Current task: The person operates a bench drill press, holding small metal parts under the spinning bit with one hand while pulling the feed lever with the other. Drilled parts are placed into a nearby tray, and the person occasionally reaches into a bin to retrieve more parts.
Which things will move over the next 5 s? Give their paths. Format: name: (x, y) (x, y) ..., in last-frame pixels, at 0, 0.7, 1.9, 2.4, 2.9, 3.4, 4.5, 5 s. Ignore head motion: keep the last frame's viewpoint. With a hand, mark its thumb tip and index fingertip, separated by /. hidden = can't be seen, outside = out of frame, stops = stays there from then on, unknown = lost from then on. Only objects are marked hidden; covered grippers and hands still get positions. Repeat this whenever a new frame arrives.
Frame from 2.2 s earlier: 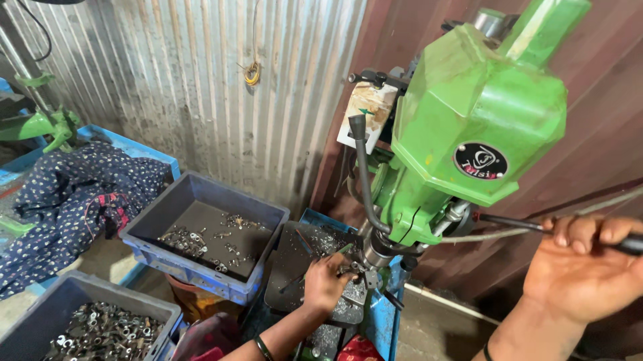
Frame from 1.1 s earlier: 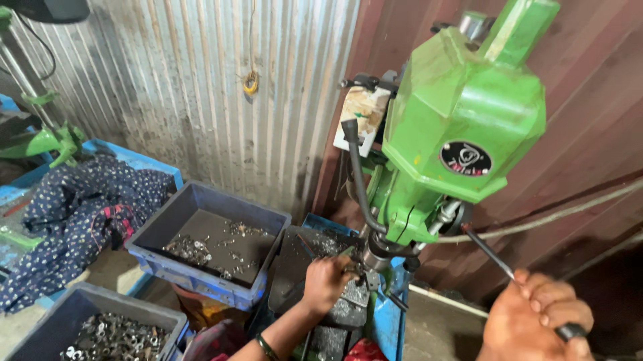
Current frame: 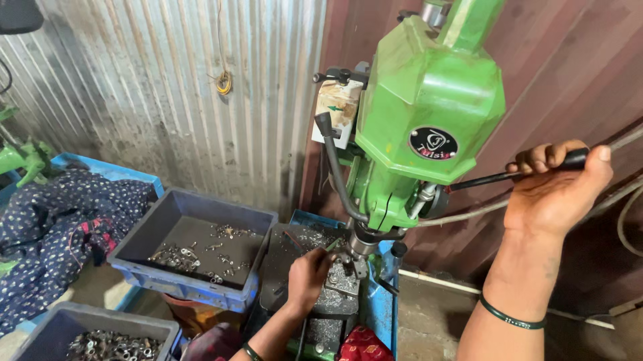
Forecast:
black drill press feed lever: (517, 173) (519, 186) (527, 185) (524, 183) (517, 185) (516, 185) (519, 185) (493, 257)
left hand: (332, 258)/(328, 261) (339, 268)/(338, 262) (327, 255)/(328, 253) (317, 264)/(325, 251) (319, 260)/(316, 245) (344, 264)/(335, 257) (342, 265)/(343, 258) (342, 263)/(342, 255)
right hand: (606, 156)/(554, 174) (610, 184)/(555, 200) (595, 186)/(567, 200) (618, 183)/(560, 191) (614, 188)/(551, 192) (611, 190)/(549, 193) (600, 182)/(559, 191) (556, 308)/(521, 307)

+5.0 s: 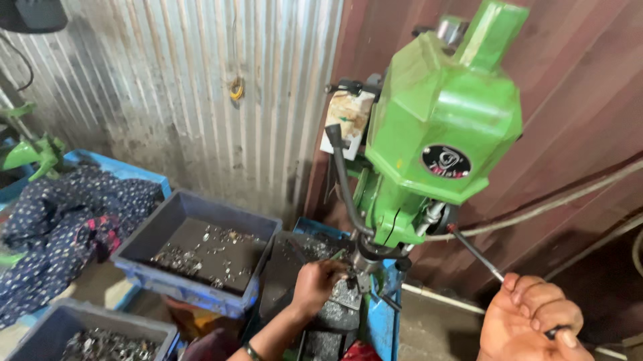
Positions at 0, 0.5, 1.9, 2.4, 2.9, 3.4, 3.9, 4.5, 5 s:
black drill press feed lever: (500, 278) (510, 281) (504, 277) (516, 262) (533, 206) (537, 210) (537, 211) (503, 276) (504, 274)
left hand: (344, 274)/(345, 266) (347, 277)/(346, 270) (344, 277)/(342, 269) (344, 275)/(345, 269) (304, 293)/(303, 276) (312, 311)/(301, 290) (346, 280)/(340, 273) (348, 273)/(343, 266) (343, 275)/(342, 268)
right hand: (565, 336)/(529, 333) (581, 337)/(542, 337) (577, 336)/(535, 325) (605, 309)/(556, 297) (611, 212)/(575, 222) (619, 216)/(578, 225) (637, 228)/(575, 229) (570, 342)/(531, 329) (573, 337)/(534, 323)

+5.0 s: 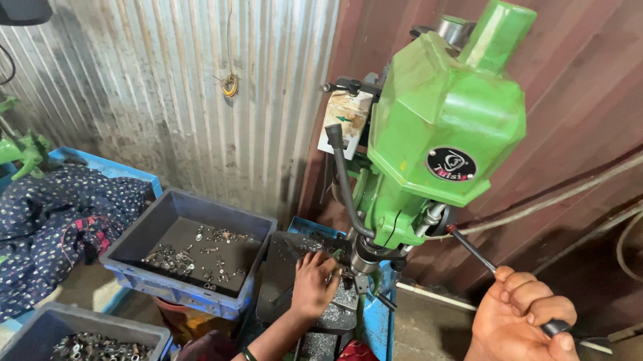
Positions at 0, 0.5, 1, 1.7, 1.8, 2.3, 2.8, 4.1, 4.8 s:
black drill press feed lever: (499, 274) (528, 186) (526, 189) (498, 275) (499, 274) (529, 220) (527, 211) (530, 193) (529, 197)
left hand: (339, 274)/(337, 268) (341, 264)/(335, 275) (344, 279)/(339, 273) (342, 276)/(341, 268) (342, 277)/(341, 268) (341, 264)/(333, 274) (337, 280)/(335, 270) (312, 288)/(296, 284) (336, 276)/(336, 263)
right hand: (566, 335)/(528, 321) (622, 171)/(567, 189) (618, 177)/(563, 190) (563, 329)/(520, 327) (566, 328)/(521, 324) (625, 245)/(564, 238) (623, 232)/(559, 227) (604, 185)/(566, 200) (624, 200)/(563, 205)

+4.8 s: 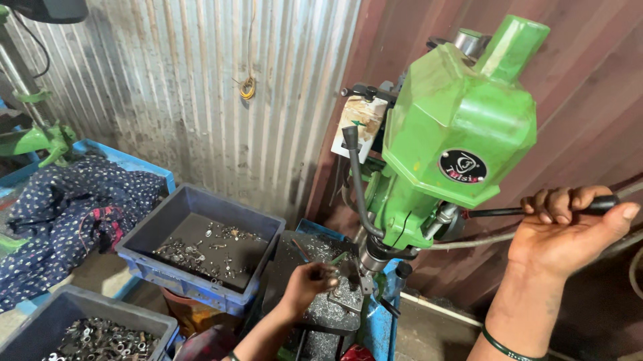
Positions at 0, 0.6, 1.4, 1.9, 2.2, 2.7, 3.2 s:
black drill press feed lever: (539, 210) (538, 211) (547, 229) (511, 287) (510, 291) (544, 210) (538, 208)
small metal part: (335, 276) (352, 275) (355, 277) (354, 275) (352, 278) (350, 273) (347, 278)
left hand: (340, 279)/(341, 266) (350, 281)/(348, 269) (355, 281)/(349, 273) (352, 281)/(348, 273) (351, 286)/(346, 276) (346, 269)/(340, 275) (341, 281)/(339, 275)
right hand: (635, 216)/(573, 219) (636, 219)/(572, 219) (630, 247)/(590, 252) (568, 340)/(539, 339) (582, 345)/(541, 344) (640, 199)/(595, 218) (631, 196)/(584, 216)

